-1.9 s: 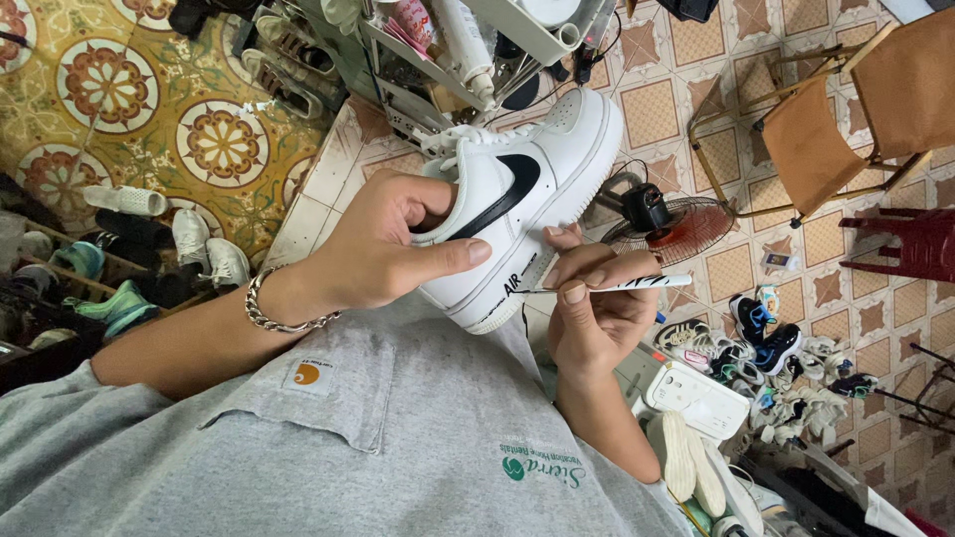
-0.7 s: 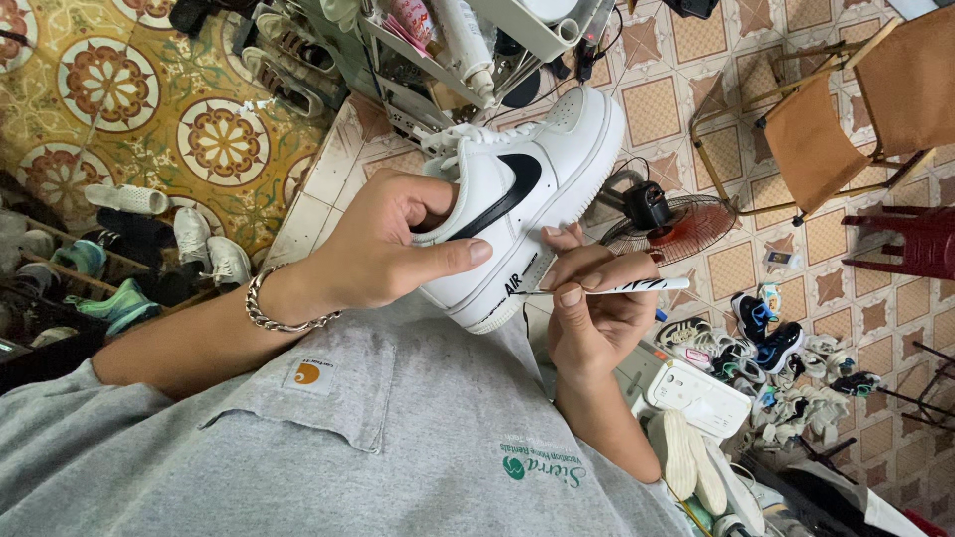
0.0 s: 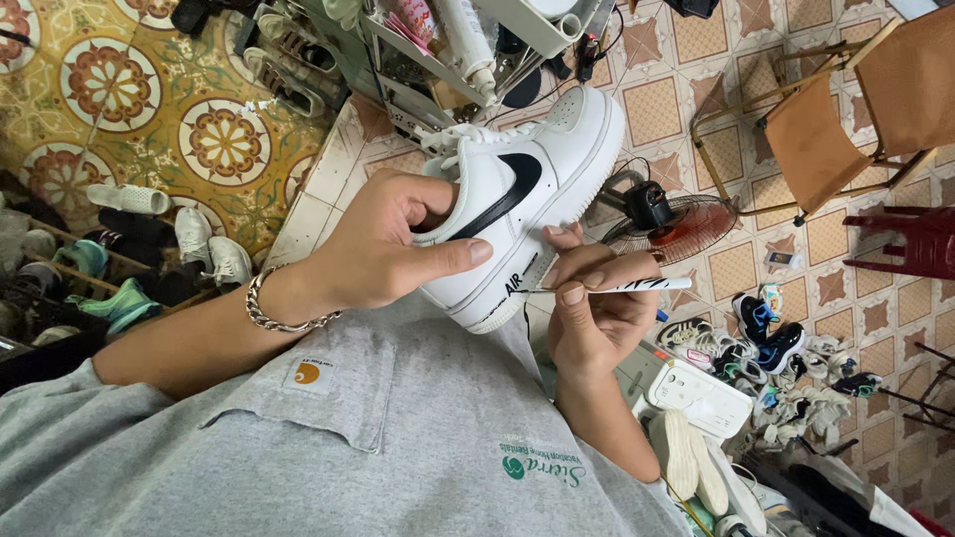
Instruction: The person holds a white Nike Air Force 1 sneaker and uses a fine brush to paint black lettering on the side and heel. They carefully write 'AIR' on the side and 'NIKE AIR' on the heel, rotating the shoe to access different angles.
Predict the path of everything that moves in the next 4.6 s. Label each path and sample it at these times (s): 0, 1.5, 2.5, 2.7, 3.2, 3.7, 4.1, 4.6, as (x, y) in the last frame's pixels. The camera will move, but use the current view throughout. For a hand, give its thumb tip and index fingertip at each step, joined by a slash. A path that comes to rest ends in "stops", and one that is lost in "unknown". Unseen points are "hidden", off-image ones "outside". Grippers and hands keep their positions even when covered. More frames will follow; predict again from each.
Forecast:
right hand: (570, 286)/(597, 289) (571, 285)/(599, 287) (569, 289)/(596, 291) (569, 288)/(597, 290) (568, 290)/(596, 291) (569, 288)/(596, 290) (569, 289)/(598, 289) (600, 280)/(613, 281)

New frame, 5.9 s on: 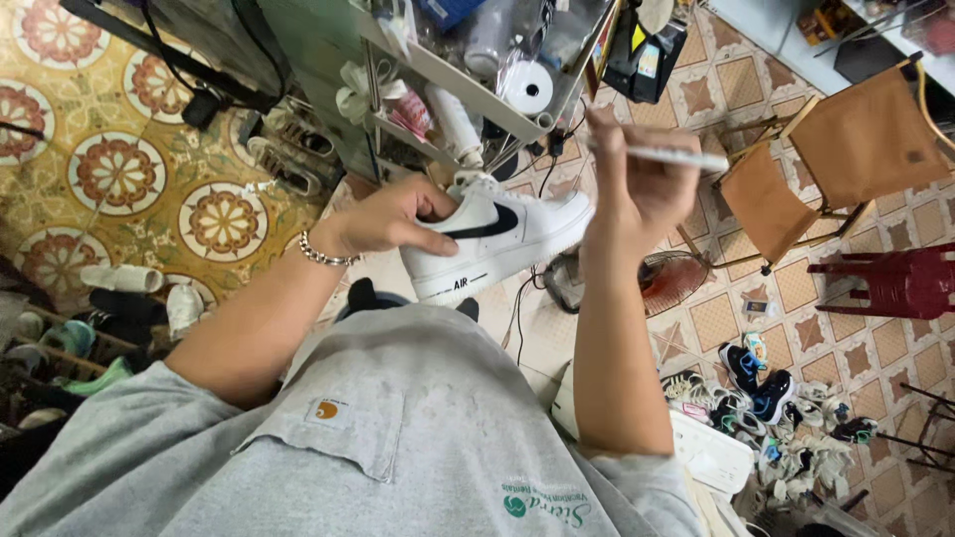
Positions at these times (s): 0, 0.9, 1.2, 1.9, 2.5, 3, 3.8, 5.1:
white Nike sneaker with black swoosh: (489, 242) (497, 255) (543, 259) (605, 267) (604, 262) (601, 259) (599, 254) (593, 253)
fine paintbrush with white and black handle: (654, 154) (703, 221) (637, 347) (648, 370) (651, 365) (653, 363) (654, 358) (647, 363)
left hand: (461, 247)/(434, 240) (474, 267)/(418, 246) (521, 274)/(503, 285) (589, 290)/(538, 298) (588, 286)/(537, 296) (581, 280)/(536, 293) (582, 283)/(517, 277) (577, 282)/(514, 280)
right hand: (611, 127)/(626, 135) (677, 193)/(689, 201) (628, 335)/(638, 345) (642, 359)/(657, 372) (640, 353)/(655, 364) (641, 352)/(655, 362) (639, 344)/(652, 358) (629, 349)/(645, 362)

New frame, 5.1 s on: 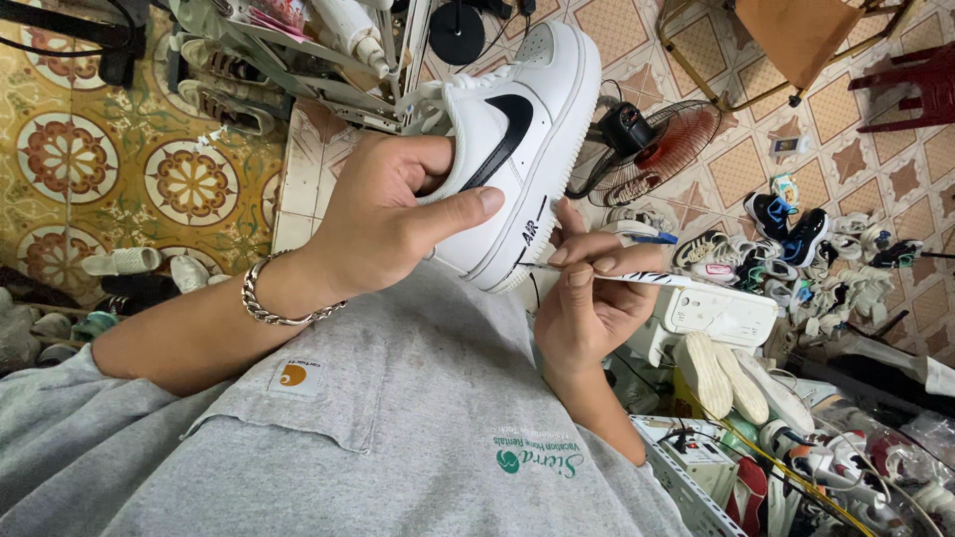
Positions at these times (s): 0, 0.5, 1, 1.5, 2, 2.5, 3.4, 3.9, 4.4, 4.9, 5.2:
white Nike sneaker with black swoosh: (513, 155) (516, 157) (516, 155) (511, 153) (511, 153) (512, 151) (419, 183) (380, 191) (395, 198) (450, 180) (474, 191)
fine paintbrush with white and black handle: (606, 274) (610, 273) (612, 271) (611, 267) (605, 268) (605, 268) (603, 75) outside outside (603, 247) (612, 249)
left hand: (501, 196)/(420, 213) (501, 197)/(418, 212) (503, 197)/(421, 214) (498, 194)/(416, 211) (499, 191)/(430, 213) (499, 188)/(421, 208) (437, 221)/(425, 193) (370, 201)/(370, 181) (390, 228)/(364, 160) (451, 227)/(417, 165) (471, 243)/(446, 171)
right hand: (582, 264)/(605, 272) (587, 264)/(610, 272) (587, 257)/(610, 268) (584, 255)/(609, 264) (580, 260)/(605, 267) (579, 258)/(604, 267) (554, 45)/(591, 62) outside outside (585, 243)/(602, 245) (592, 242)/(610, 248)

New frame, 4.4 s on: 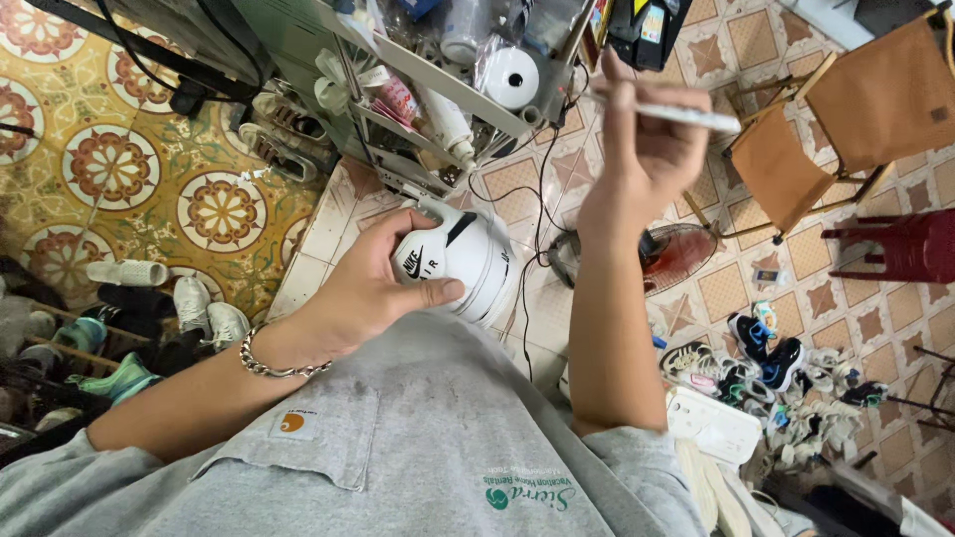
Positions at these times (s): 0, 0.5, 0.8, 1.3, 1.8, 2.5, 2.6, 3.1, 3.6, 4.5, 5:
white Nike sneaker with black swoosh: (464, 263) (525, 257) (544, 270) (547, 270) (545, 268) (546, 267) (545, 266) (544, 265) (541, 265) stops
fine paintbrush with white and black handle: (654, 110) (643, 336) (650, 339) (651, 339) (646, 337) (646, 334) (645, 338) (646, 337) (645, 343) (639, 348) (637, 346)
left hand: (459, 288)/(441, 226) (520, 296)/(498, 240) (537, 312)/(521, 249) (537, 316)/(518, 251) (538, 316)/(517, 254) (536, 318)/(515, 256) (535, 318)/(514, 256) (532, 321)/(511, 256) (528, 322)/(509, 257) stops
right hand: (617, 91)/(638, 93) (629, 329)/(640, 334) (634, 330)/(648, 337) (634, 331)/(649, 337) (632, 328)/(644, 338) (631, 325)/(643, 334) (628, 329)/(643, 338) (632, 327)/(645, 336) (628, 335)/(643, 342) (621, 339)/(636, 346) (619, 339)/(635, 346)

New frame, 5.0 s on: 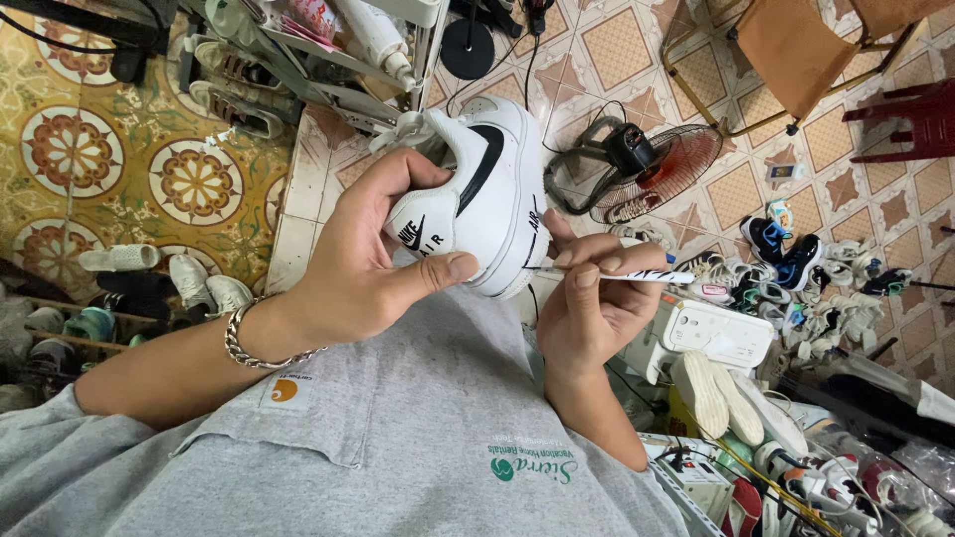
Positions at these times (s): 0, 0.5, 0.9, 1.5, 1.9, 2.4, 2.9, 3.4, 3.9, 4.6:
white Nike sneaker with black swoosh: (479, 194) (479, 192) (478, 191) (474, 191) (474, 192) (488, 188) (488, 190) (446, 211) (390, 202) (392, 195)
fine paintbrush with white and black handle: (609, 273) (609, 272) (610, 271) (605, 271) (608, 267) (616, 270) (612, 276) (663, 196) outside outside
left hand: (473, 261)/(444, 190) (474, 258)/(443, 190) (470, 258)/(441, 189) (467, 257)/(436, 191) (467, 261)/(436, 194) (466, 270)/(439, 207) (464, 274)/(440, 210) (438, 226)/(422, 162) (400, 233)/(372, 150) (392, 220)/(369, 138)
right hand: (588, 268)/(608, 274) (587, 267)/(609, 271) (589, 263)/(607, 269) (584, 264)/(603, 270) (588, 261)/(605, 266) (601, 261)/(616, 269) (589, 268)/(611, 274) (650, 180)/(660, 189) outside outside

